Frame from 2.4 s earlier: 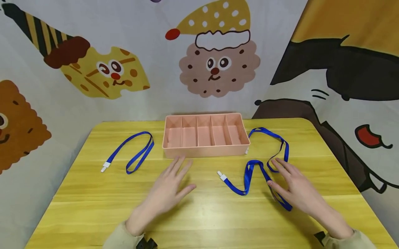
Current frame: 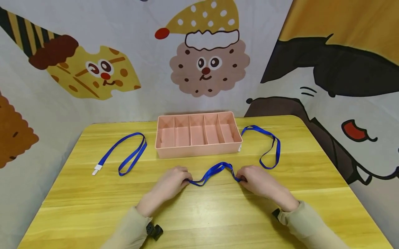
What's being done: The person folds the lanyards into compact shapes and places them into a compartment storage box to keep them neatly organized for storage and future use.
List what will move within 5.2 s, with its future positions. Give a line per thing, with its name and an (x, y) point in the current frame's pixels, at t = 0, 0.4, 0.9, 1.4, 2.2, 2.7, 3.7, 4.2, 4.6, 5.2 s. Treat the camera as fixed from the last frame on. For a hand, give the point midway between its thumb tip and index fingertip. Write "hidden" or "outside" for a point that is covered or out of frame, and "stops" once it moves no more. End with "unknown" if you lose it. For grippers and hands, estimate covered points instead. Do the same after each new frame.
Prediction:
blue lanyard with white clip: (216, 169) (201, 173) (200, 175) (201, 175) (205, 174) (207, 171) (207, 164) (206, 154) (205, 153) (200, 147)
left hand: (191, 182) (166, 181) (181, 178) (191, 178) (197, 175) (200, 174) (197, 168) (195, 158) (191, 156) (182, 150)
right hand: (242, 183) (232, 186) (227, 183) (226, 182) (225, 175) (226, 169) (224, 159) (225, 152) (227, 152) (233, 153)

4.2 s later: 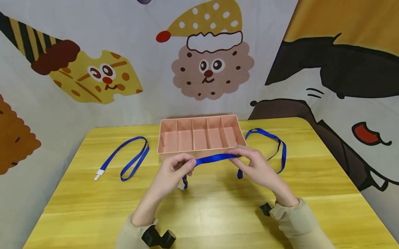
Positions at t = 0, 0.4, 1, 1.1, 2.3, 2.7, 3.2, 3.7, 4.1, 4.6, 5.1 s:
blue lanyard with white clip: (209, 159) (208, 157) (202, 152) (202, 152) (196, 145) (197, 145) (197, 148) (194, 152) (198, 158) (202, 169) (202, 170)
left hand: (198, 163) (194, 161) (184, 155) (183, 154) (167, 147) (169, 147) (172, 152) (175, 154) (190, 162) (203, 164) (204, 165)
right hand: (229, 157) (231, 157) (237, 158) (237, 157) (247, 147) (248, 146) (249, 147) (240, 155) (230, 165) (228, 160) (221, 160)

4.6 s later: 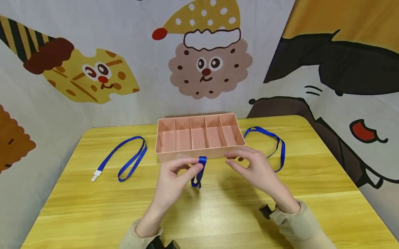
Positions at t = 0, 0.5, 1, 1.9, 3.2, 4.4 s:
blue lanyard with white clip: (201, 169) (201, 170) (201, 171) (204, 172) (214, 164) (224, 155)
left hand: (202, 164) (202, 165) (203, 164) (205, 165) (218, 173) (216, 172)
right hand: (227, 160) (219, 159) (211, 157) (208, 164) (224, 152) (244, 136)

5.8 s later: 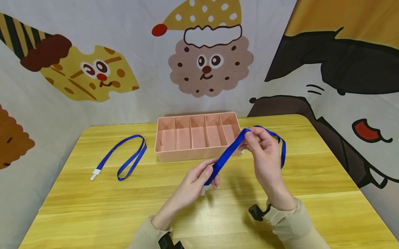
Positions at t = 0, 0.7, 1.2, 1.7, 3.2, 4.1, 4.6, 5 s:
blue lanyard with white clip: (224, 157) (223, 159) (226, 159) (226, 159) (222, 156) (223, 163) (217, 160) (206, 167)
left hand: (219, 166) (222, 172) (221, 175) (221, 174) (215, 169) (218, 175) (212, 170) (208, 167)
right hand: (247, 133) (243, 133) (245, 134) (240, 132) (240, 134) (243, 137) (235, 139) (221, 152)

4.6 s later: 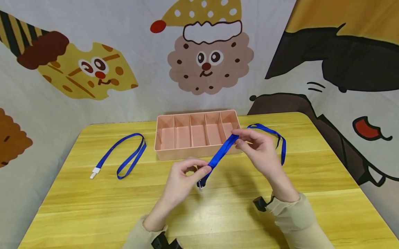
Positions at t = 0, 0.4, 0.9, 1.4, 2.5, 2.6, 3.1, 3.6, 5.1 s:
blue lanyard with white clip: (217, 158) (206, 166) (208, 166) (210, 169) (200, 166) (199, 166) (198, 168) (197, 167) (207, 158)
left hand: (212, 168) (208, 166) (210, 167) (211, 170) (200, 159) (200, 159) (198, 158) (196, 157) (202, 158)
right hand: (236, 137) (221, 150) (214, 157) (218, 155) (205, 163) (204, 163) (203, 165) (200, 167) (210, 159)

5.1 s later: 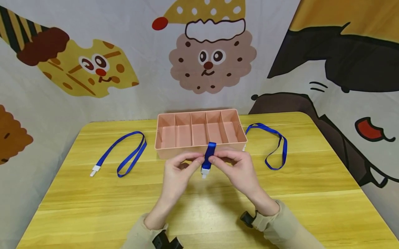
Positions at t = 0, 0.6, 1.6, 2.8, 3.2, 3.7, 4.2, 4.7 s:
blue lanyard with white clip: (208, 158) (213, 158) (212, 160) (209, 167) stops
left hand: (204, 158) (210, 162) (212, 165) (209, 164) stops

